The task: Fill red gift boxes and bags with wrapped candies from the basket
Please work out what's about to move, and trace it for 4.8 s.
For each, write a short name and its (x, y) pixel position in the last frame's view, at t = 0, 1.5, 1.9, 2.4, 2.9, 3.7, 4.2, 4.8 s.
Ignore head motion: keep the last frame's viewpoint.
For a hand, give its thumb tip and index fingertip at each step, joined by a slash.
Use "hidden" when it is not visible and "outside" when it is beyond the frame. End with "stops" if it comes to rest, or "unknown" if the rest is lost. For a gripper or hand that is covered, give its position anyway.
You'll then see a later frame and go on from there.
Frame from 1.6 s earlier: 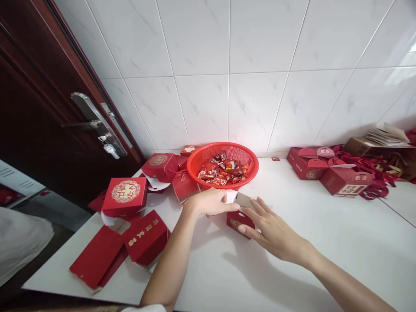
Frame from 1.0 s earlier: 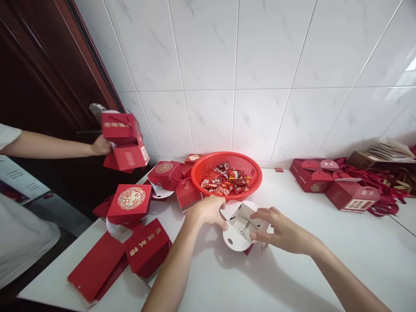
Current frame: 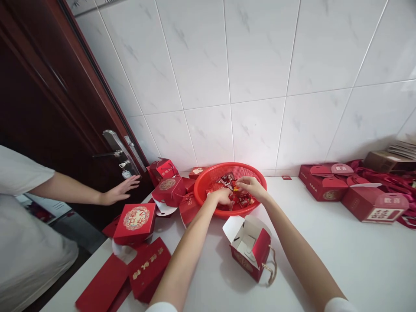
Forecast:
handful of wrapped candies: hidden (233, 186) (237, 184) (238, 184) (242, 186) (237, 183) (240, 197) (247, 203)
left hand: (236, 207)/(233, 199) (243, 194)/(241, 181) (239, 189)/(237, 178) (241, 175)/(241, 175) (230, 206)/(231, 204) (237, 186)/(235, 186) (243, 207)/(242, 203) (235, 235)/(234, 230)
right hand: (234, 184)/(236, 184) (233, 187)/(235, 184) (237, 184)/(237, 182) (230, 183)/(231, 184) (235, 182)/(241, 182) (238, 178)/(244, 181) (240, 192)/(242, 191) (244, 209)/(239, 207)

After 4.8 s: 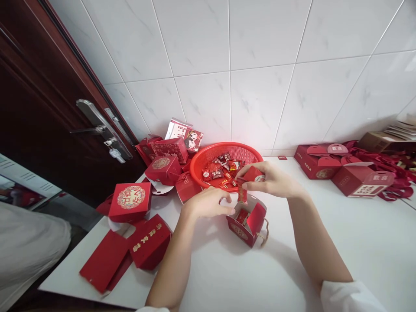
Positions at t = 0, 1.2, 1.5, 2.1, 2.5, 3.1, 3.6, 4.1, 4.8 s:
red gift box with tan rope handle: (246, 221) (239, 217) (239, 216) (243, 219) (245, 220) (247, 217) (247, 218) (249, 219) (263, 222)
handful of wrapped candies: (248, 180) (233, 210) (233, 213) (240, 213) (240, 213) hidden hidden hidden hidden
left hand: (233, 210)/(231, 206) (223, 216)/(227, 208) (220, 216)/(227, 204) (233, 225)/(234, 204) (242, 228)/(250, 214) (247, 221)/(244, 207) (243, 219)/(243, 198) (246, 218)/(246, 207) (264, 221)/(257, 209)
right hand: (243, 186)/(238, 184) (228, 203)/(230, 199) (238, 207)/(235, 209) (255, 205)/(251, 193) (257, 197)/(259, 196) (255, 204)/(256, 196) (254, 210)/(249, 206) (257, 206)/(264, 214) (264, 205)/(270, 207)

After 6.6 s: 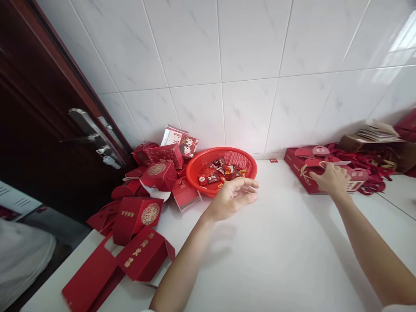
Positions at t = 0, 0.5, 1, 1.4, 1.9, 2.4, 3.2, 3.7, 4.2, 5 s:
red gift box with red cord handle: (158, 178) (158, 178) (159, 173) (154, 175) (151, 179) (208, 187) (236, 202) (231, 253) (219, 241) (242, 223)
left hand: (257, 196)/(258, 188) (171, 176)/(160, 164) (167, 173)/(158, 169) (163, 168)/(158, 162) (154, 176)/(137, 175) (202, 180)/(206, 178) (241, 232)/(245, 236) (234, 244)/(235, 244) (233, 229)/(233, 235) (253, 220)/(241, 230)

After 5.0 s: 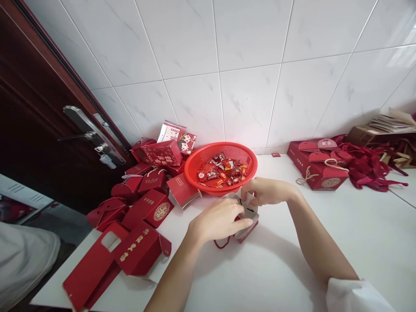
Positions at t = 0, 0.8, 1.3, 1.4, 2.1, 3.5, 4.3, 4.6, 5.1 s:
red gift box with red cord handle: (242, 221) (240, 218) (235, 222) (235, 224) (236, 217) (229, 219) stops
left hand: (252, 220)/(240, 229) (237, 211)/(232, 217) (242, 245)/(240, 217) (243, 247)/(240, 217) (238, 230)/(236, 207) (219, 175)/(218, 169) (229, 166)/(223, 153) (227, 169)/(226, 164) (233, 154)/(236, 156)
right hand: (253, 206)/(245, 206) (251, 220)/(242, 201) (246, 221)/(242, 213) (247, 221)/(242, 214) (251, 204)/(238, 196) (236, 180)/(231, 173) (239, 159)/(238, 159) stops

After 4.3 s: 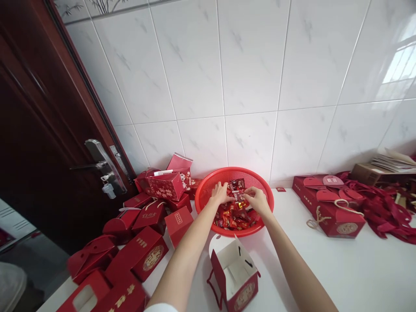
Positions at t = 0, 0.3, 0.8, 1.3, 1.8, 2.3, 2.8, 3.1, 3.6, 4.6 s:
handful of wrapped candies: (240, 198) (242, 200) (242, 198) (241, 197) (242, 194) (252, 187) (254, 188) (254, 188) (254, 188) (246, 195)
left hand: (233, 201)/(227, 186) (231, 204)/(230, 198) (238, 189)/(241, 190) (246, 186)/(239, 191) (244, 182)/(237, 193) (229, 188)/(231, 185) (244, 209)/(246, 192) (243, 208)/(247, 200) (240, 194)/(241, 191) (237, 199)/(239, 196)
right hand: (244, 194)/(243, 194) (244, 194)/(243, 193) (241, 193)/(242, 191) (241, 193)/(241, 189) (240, 192)/(243, 188) (250, 187)/(253, 187) (252, 185)/(254, 186) (251, 185)/(253, 186) (250, 184)/(253, 186) (245, 196)/(246, 192)

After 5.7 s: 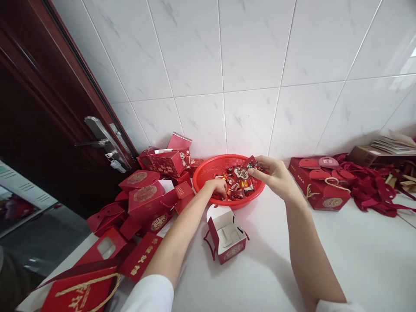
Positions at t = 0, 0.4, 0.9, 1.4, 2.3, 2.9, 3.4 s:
handful of wrapped candies: (248, 168) (251, 167) (252, 167) (253, 167) (249, 170) (232, 189) (226, 218)
red wrapped candy: hidden hidden hidden hidden (230, 178) (225, 241) (225, 241)
left hand: (226, 200)/(224, 195) (236, 179)/(234, 177) (213, 180)/(217, 177) (218, 182)/(216, 183) (228, 178)/(228, 176) (216, 222)/(218, 211) (212, 232)/(220, 217)
right hand: (247, 169)/(247, 169) (252, 167)/(251, 166) (253, 167)/(251, 166) (253, 168)/(251, 167) (249, 170)/(248, 170) (234, 192)/(233, 190) (223, 223)/(219, 228)

